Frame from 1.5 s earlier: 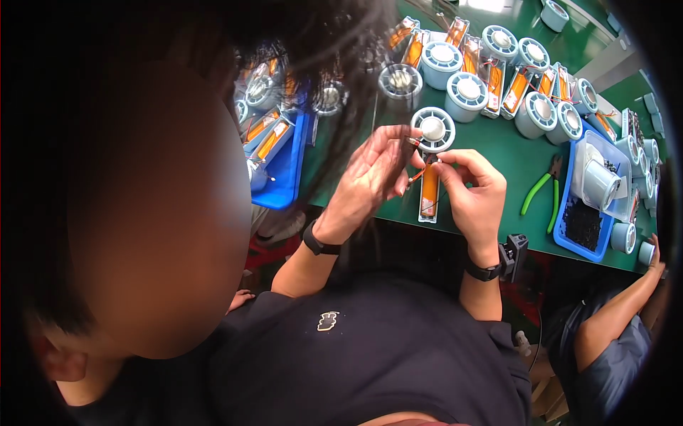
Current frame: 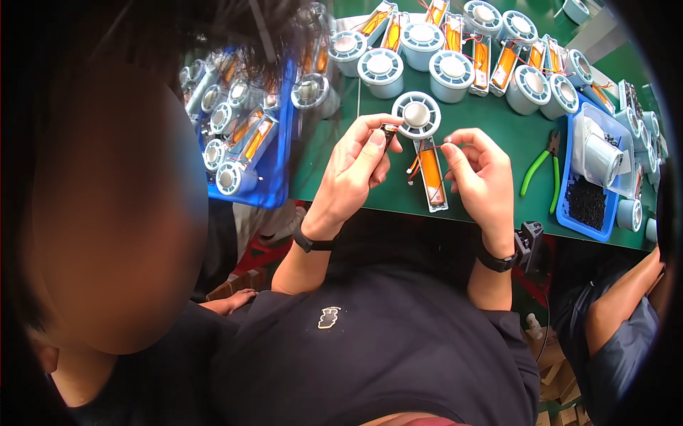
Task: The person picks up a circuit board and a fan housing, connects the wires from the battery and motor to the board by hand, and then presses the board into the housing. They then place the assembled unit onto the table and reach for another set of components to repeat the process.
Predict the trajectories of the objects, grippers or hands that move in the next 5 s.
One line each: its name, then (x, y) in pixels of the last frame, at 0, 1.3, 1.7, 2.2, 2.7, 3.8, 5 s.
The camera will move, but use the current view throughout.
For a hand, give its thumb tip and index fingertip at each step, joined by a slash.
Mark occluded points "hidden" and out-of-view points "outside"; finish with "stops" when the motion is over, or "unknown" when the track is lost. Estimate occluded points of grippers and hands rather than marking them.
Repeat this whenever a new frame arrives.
narrow black circuit board: (385, 137) (409, 162) (412, 157) (412, 155) (408, 159) (412, 161) (400, 154)
left hand: (380, 134)/(399, 120) (405, 159)/(419, 136) (411, 161)/(419, 139) (411, 166)/(416, 142) (404, 170)/(416, 150) (403, 162)/(417, 146) (394, 151)/(404, 126)
right hand: (443, 147)/(442, 150) (428, 151)/(429, 146) (426, 149)/(429, 146) (424, 149)/(428, 146) (422, 153)/(431, 148) (430, 157)/(435, 149) (427, 185)/(418, 171)

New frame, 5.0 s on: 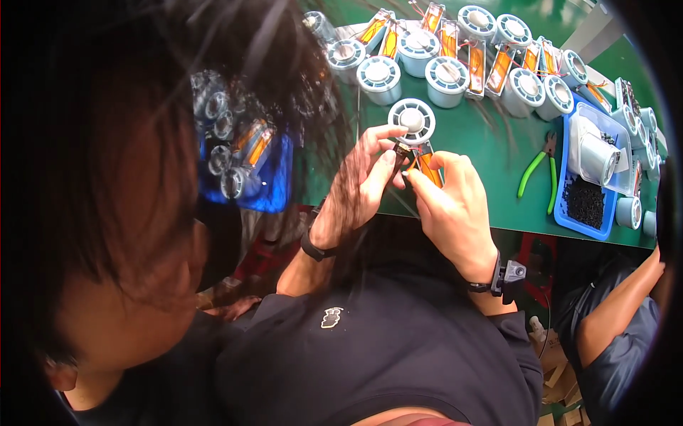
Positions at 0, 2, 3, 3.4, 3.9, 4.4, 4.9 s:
narrow black circuit board: (398, 160) hidden (405, 160) (400, 167) (414, 165) (412, 181) (413, 167)
right hand: (424, 190)/(416, 176) (442, 176)/(447, 169) (444, 178)/(450, 175) (444, 167)/(452, 150) (435, 166)/(437, 156) (435, 163)/(436, 157) (434, 166)/(435, 162)

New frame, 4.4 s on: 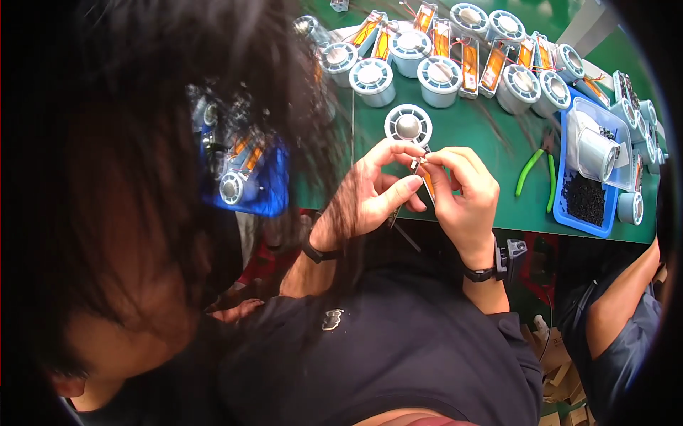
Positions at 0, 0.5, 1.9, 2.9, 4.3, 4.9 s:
narrow black circuit board: (408, 181) (409, 168) (414, 171) (397, 173) (399, 169) (396, 158)
left hand: (416, 182)/(420, 153) (412, 177)/(417, 153) (410, 184)/(417, 152) (410, 185)/(413, 152) (415, 177)/(424, 157) (400, 171)/(398, 142)
right hand: (430, 163)/(431, 157) (429, 166)/(430, 161) (426, 167)/(429, 162) (438, 169)/(434, 160) (425, 174)/(424, 168) (417, 183)/(418, 176)

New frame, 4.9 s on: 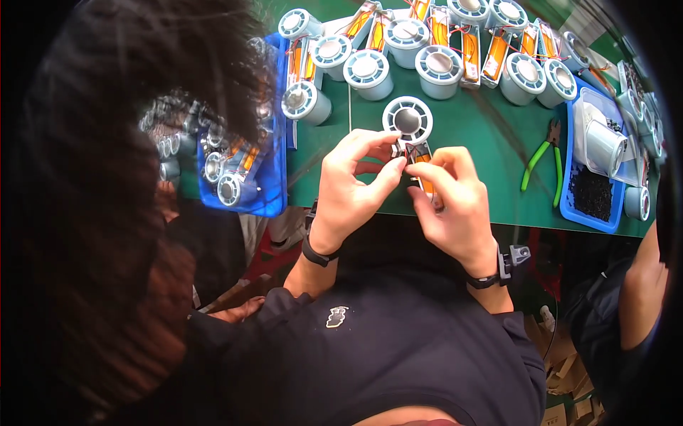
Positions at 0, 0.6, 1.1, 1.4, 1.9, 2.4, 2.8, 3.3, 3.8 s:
narrow black circuit board: (397, 153) (389, 160) (392, 162) (399, 164) (394, 187) (394, 186) (391, 190) (403, 181) (403, 169)
left hand: (402, 167)/(398, 137) (392, 173)/(391, 148) (399, 174)/(395, 146) (401, 176)/(399, 147) (402, 175)/(400, 148) (401, 169)/(399, 144) (399, 178)/(403, 153) (408, 180)/(407, 147) (410, 177)/(412, 148)
right hand: (420, 179)/(420, 172) (428, 168)/(434, 159) (425, 168)/(431, 162) (418, 166)/(418, 159) (414, 181)/(414, 177) (415, 180)/(412, 173) (420, 163)/(419, 157) (425, 168)/(421, 160) (422, 165)/(425, 159)

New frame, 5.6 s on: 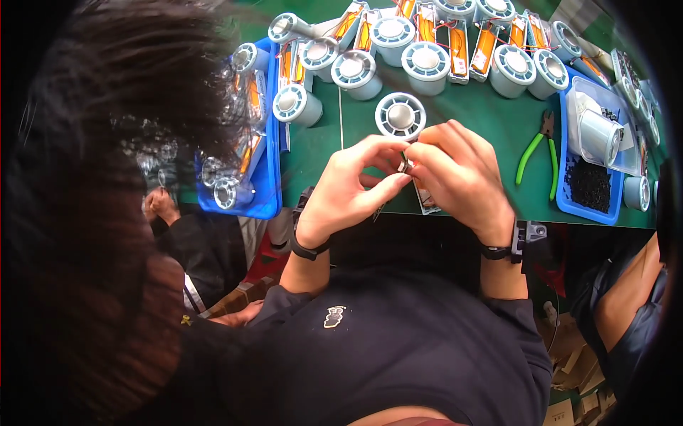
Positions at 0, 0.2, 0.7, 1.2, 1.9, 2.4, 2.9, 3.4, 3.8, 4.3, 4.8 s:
light blue fan housing with orange battery: (404, 132) (404, 134) (404, 134) (407, 136) (420, 154) (415, 141) (412, 135) (413, 136) (412, 136) (406, 130) outside
narrow black circuit board: (404, 166) (405, 168) (405, 171) (422, 188) (451, 147) (441, 145) (442, 143) (451, 142) (425, 146) (436, 149) outside
left hand: (406, 180)/(403, 149) (403, 181)/(394, 135) (404, 183)/(400, 148) (404, 181)/(401, 153) (416, 155)/(421, 146) (406, 149)/(416, 139) (398, 149)/(409, 140) (400, 152)/(405, 150) (400, 151)/(408, 149) (394, 144)/(394, 143) outside
right hand: (419, 165)/(421, 161) (416, 165)/(417, 160) (409, 171)/(416, 162) (408, 196)/(427, 187) (460, 150)/(462, 142) (449, 156)/(441, 131) (447, 152)/(444, 126) (449, 148)/(446, 128) (438, 154)/(433, 129) (455, 156)/(448, 129) (454, 162)/(453, 149)

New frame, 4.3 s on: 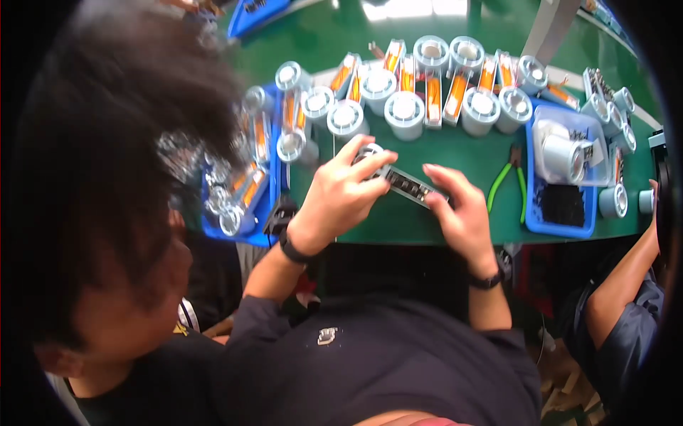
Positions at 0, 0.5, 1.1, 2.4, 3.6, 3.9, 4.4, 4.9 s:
light blue fan housing with orange battery: (386, 173) (325, 26) (362, 31) stops
narrow black circuit board: (410, 187) (342, 17) stops
light blue fan housing with orange battery: (291, 87) (291, 87) (273, 62) (401, 187) (404, 186) (405, 179) (400, 184) (401, 182)
narrow black circuit board: hidden hidden hidden hidden (371, 208) (370, 193) (384, 204) (385, 202)
left hand: (378, 185)/(377, 184) (312, 37)/(310, 30) (283, 61)/(266, 47) (211, 189)/(209, 189) (375, 214)/(373, 174) (370, 197)/(373, 168) (386, 210)/(388, 186) (384, 212)/(389, 186)
right hand: (431, 194)/(425, 170) (429, 199)/(430, 188) (428, 196)/(429, 190) (444, 200)/(438, 194) (389, 203)/(384, 194) (394, 196)/(388, 188) (393, 198)/(393, 191) (395, 196)/(395, 190)

